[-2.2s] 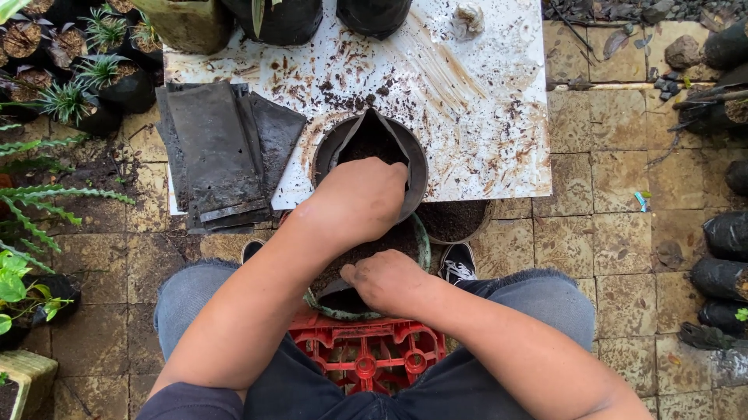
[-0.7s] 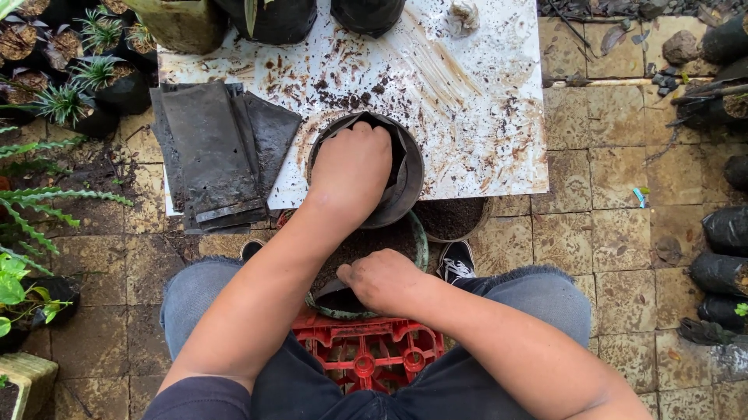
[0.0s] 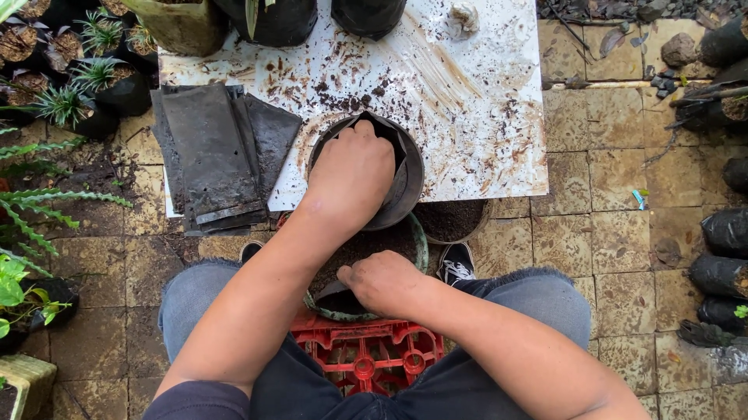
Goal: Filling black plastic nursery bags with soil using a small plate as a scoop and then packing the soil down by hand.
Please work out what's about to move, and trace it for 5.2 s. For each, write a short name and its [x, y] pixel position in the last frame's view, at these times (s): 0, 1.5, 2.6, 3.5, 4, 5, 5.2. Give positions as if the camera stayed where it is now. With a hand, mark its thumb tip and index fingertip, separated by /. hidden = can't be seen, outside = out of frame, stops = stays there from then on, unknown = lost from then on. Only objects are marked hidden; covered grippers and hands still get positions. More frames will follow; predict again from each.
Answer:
small round dark plate: [341, 295] [341, 296] [340, 298] [339, 298] [339, 297] [377, 249] [385, 236]
left hand: [372, 161]/[371, 163] [381, 168]/[381, 163] [381, 171]/[379, 168] [372, 190]/[366, 198] [385, 187]/[381, 202] [336, 311]/[324, 285] [339, 309]/[332, 278]
right hand: [355, 279]/[354, 276] [356, 281]/[353, 279] [355, 283]/[354, 279] [354, 283]/[353, 279] [354, 282]/[355, 280] [405, 259]/[404, 260] [408, 253]/[407, 235]

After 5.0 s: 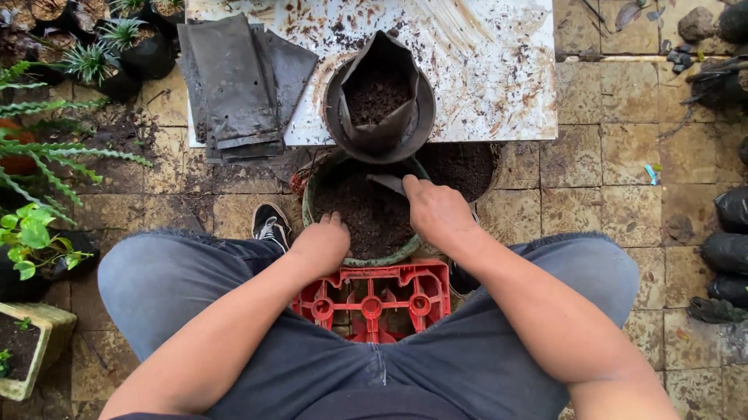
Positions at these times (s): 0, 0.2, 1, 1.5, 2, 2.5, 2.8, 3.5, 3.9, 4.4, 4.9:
small round dark plate: [389, 184] [397, 177] [365, 191] [390, 188] [415, 195] [419, 191] [417, 194] [424, 195] [442, 213] [484, 98] [462, 45]
left hand: [347, 253]/[337, 229] [350, 251]/[345, 222] [365, 237]/[350, 211] [370, 227]/[366, 197] [381, 224]/[379, 199] [380, 221]/[386, 197] [368, 214]/[385, 187] [362, 213]/[364, 205] [368, 217]/[373, 213] [373, 184]/[358, 196] [362, 71]/[336, 66]
right hand: [416, 193]/[415, 197] [419, 193]/[418, 177] [392, 200]/[381, 184] [405, 199]/[404, 180] [434, 187]/[438, 179] [441, 184]/[442, 177] [433, 183]/[434, 177] [443, 186]/[447, 178] [463, 194]/[464, 176] [536, 76]/[530, 75] [518, 47]/outside

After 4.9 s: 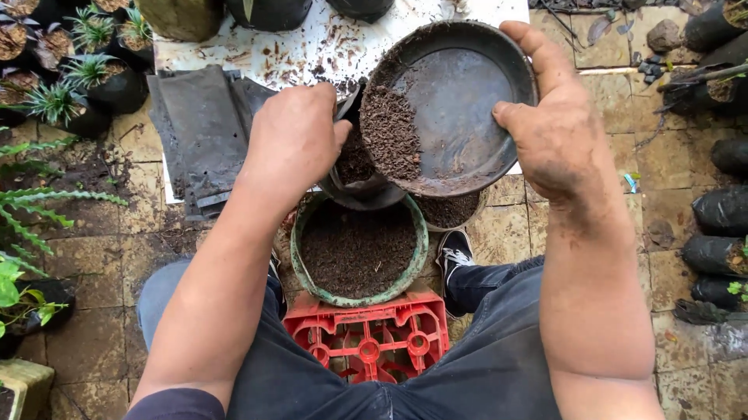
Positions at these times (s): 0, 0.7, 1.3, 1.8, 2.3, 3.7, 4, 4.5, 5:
small round dark plate: [449, 108] [408, 107] [407, 105] [406, 106] [405, 101] hidden hidden [337, 247] [341, 247]
left hand: [345, 126]/[318, 122] [335, 99]/[320, 125] [333, 101]/[318, 123] [334, 101]/[319, 122] [332, 102]/[317, 118] [395, 171]/[380, 147] [392, 175]/[394, 162] [367, 151]/[368, 148] [381, 146]/[378, 144]
right hand: [507, 113]/[507, 26] [456, 111]/[434, 19] [457, 116]/[418, 15] [449, 117]/[424, 18] [449, 116]/[424, 15] [370, 237]/[349, 231] [362, 240]/[351, 239] [355, 243]/[353, 242] [357, 244]/[356, 244]

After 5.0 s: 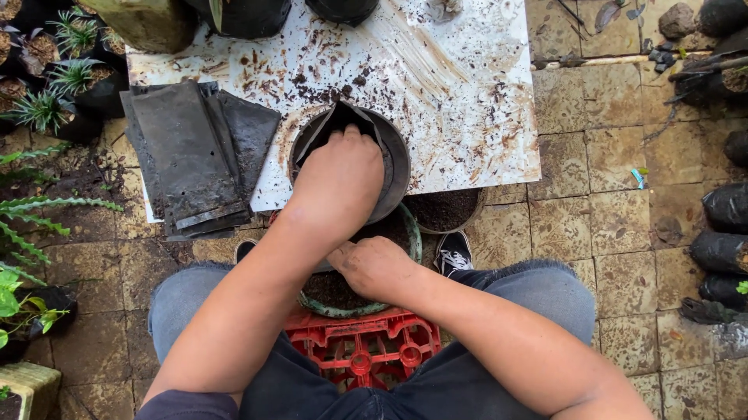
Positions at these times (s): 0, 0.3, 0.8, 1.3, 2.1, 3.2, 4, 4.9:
left hand: [362, 164]/[359, 161] [358, 183]/[359, 187] [353, 184]/[358, 187] [359, 173]/[368, 176] [344, 154]/[339, 160] [362, 183]/[355, 158] [361, 195]/[370, 180] [356, 193]/[352, 200]

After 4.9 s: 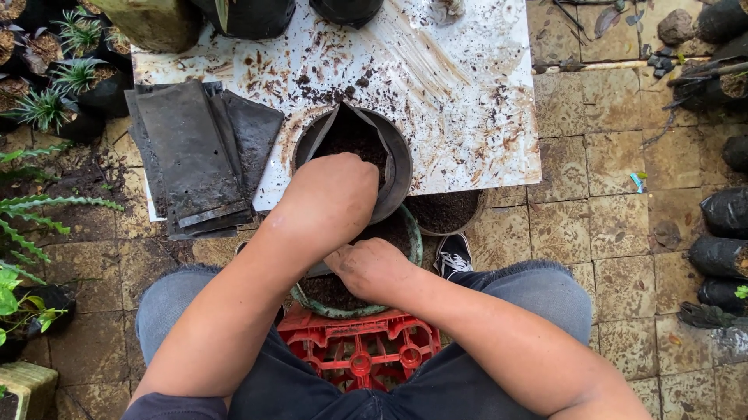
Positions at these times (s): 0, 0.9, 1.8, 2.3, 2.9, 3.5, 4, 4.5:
left hand: [358, 192]/[354, 199] [351, 167]/[351, 168] [356, 174]/[364, 161] [360, 185]/[349, 165] [360, 193]/[359, 178] [357, 193]/[347, 212] [362, 183]/[356, 197] [362, 177]/[359, 174]

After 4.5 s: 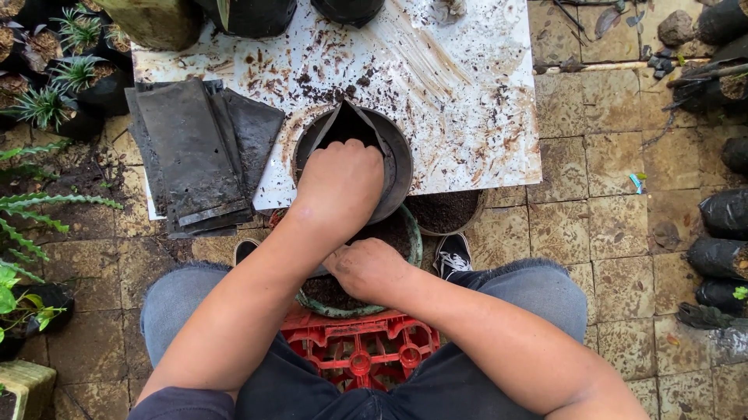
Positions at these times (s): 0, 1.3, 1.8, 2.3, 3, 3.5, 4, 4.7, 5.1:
left hand: [362, 175]/[360, 172] [379, 169]/[374, 177] [354, 154]/[349, 158] [361, 151]/[355, 153] [363, 163]/[357, 170] [372, 171]/[365, 182] [378, 181]/[370, 195] [375, 164]/[370, 164] [376, 157]/[368, 151]

